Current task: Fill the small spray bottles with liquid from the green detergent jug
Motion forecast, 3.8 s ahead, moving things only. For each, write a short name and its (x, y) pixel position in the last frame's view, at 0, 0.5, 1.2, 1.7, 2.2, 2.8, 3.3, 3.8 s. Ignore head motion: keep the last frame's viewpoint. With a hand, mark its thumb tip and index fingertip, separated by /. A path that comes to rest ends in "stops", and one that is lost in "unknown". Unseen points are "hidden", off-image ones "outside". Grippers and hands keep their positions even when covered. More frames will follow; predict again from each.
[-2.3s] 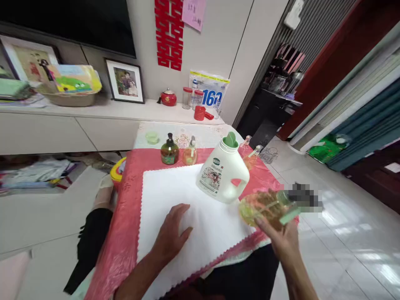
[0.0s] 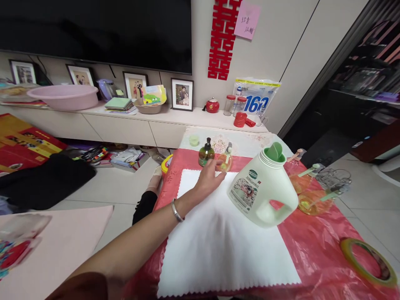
small round pale yellow bottle: (225, 162) (226, 163) (212, 189) (208, 220) (214, 218) (213, 217) stops
gray trigger spray head: (229, 149) (228, 147) (210, 167) (214, 205) (219, 203) (216, 199) (211, 197) (213, 198)
left hand: (223, 172)/(223, 163) (228, 149)/(227, 146) (198, 165)/(200, 163) (196, 204)/(199, 196) (228, 235)/(224, 213) (219, 231)/(220, 211) (218, 230)/(212, 203) (217, 229)/(213, 203)

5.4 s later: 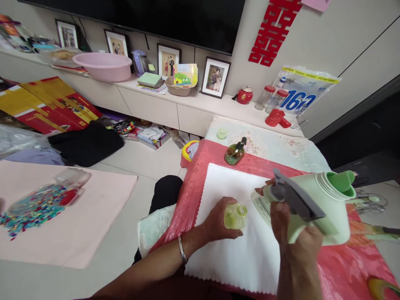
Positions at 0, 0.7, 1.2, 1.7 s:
gray trigger spray head: (292, 197) (224, 177) (225, 181) (225, 181)
right hand: (274, 197)/(276, 181) (223, 177)/(223, 183) (254, 196)/(252, 185) (318, 238)/(331, 226)

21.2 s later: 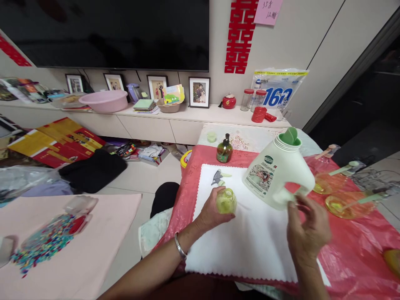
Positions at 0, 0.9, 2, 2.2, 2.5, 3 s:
small round pale yellow bottle: (226, 202) (216, 204) stops
gray trigger spray head: (218, 178) (231, 168) (238, 172) (230, 181) (224, 185) (228, 187)
left hand: (235, 217)/(225, 189) (225, 219)/(213, 191) (229, 220)/(215, 192) stops
right hand: (289, 200)/(298, 194) (229, 173)/(230, 173) (233, 185)/(229, 176) (226, 194)/(223, 185) (225, 198)/(220, 188) (226, 197)/(224, 187)

